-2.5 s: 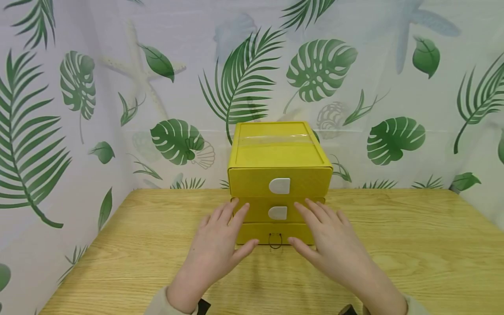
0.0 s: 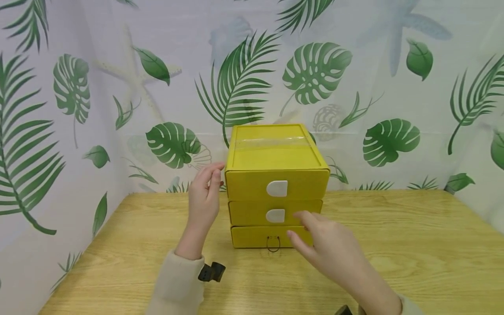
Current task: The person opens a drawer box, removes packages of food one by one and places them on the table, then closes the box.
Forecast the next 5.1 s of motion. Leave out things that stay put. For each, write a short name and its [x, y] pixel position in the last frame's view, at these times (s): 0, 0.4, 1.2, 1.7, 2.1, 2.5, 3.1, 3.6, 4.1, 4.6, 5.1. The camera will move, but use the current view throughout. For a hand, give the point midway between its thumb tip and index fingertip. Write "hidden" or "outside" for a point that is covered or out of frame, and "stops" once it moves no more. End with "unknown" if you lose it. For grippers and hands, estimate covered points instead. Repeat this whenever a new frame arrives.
yellow top drawer with white handle: [277, 186] [277, 186] [277, 185] [278, 185] [278, 185] [277, 185] [277, 185] [278, 188] [279, 193] stops
right hand: [294, 220] [290, 204] [278, 187] [274, 186] [275, 186] [276, 185] [276, 185] [276, 189] [277, 195] stops

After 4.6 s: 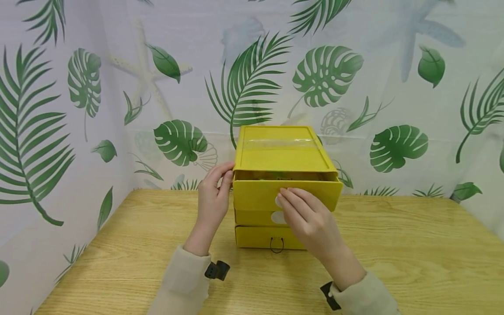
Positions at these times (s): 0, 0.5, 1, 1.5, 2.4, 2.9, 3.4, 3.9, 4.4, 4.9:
yellow top drawer with white handle: [287, 196] [287, 197] [287, 201] [288, 203] [290, 210] [291, 214] [292, 219] [293, 224] [294, 226] [295, 229]
right hand: [285, 197] [286, 198] [287, 203] [286, 204] [289, 211] [290, 215] [291, 221] [293, 227] [293, 228] [294, 231]

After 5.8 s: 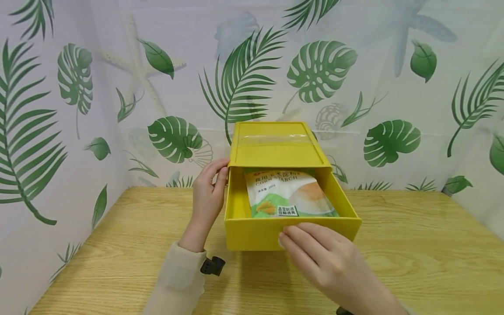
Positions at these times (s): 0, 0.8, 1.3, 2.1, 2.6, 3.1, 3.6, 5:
green and white corn starch bag: [287, 193] [287, 193] [287, 193] [287, 193] [287, 193] [287, 193] [287, 193] [275, 196]
right hand: [291, 234] [288, 242] [289, 246] [297, 235] [305, 210] [316, 185] [314, 195] [308, 203]

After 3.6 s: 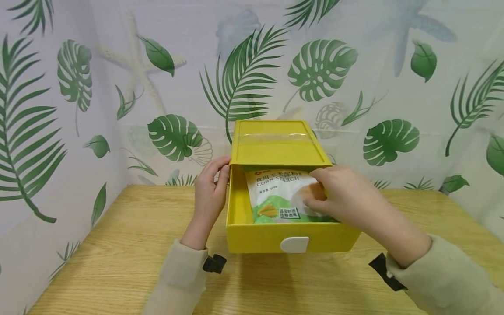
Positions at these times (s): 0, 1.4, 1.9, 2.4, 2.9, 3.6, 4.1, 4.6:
green and white corn starch bag: [288, 194] [277, 194] [276, 194] [273, 193] [270, 192] [270, 189] [279, 184] [295, 172]
right hand: [315, 193] [308, 201] [310, 202] [299, 202] [287, 195] [290, 187] [295, 179] [313, 166]

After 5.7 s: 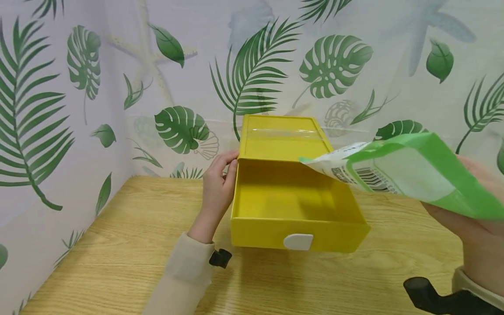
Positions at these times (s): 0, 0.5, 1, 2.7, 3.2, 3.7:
green and white corn starch bag: hidden hidden [442, 186] [407, 217] [399, 227] [388, 228]

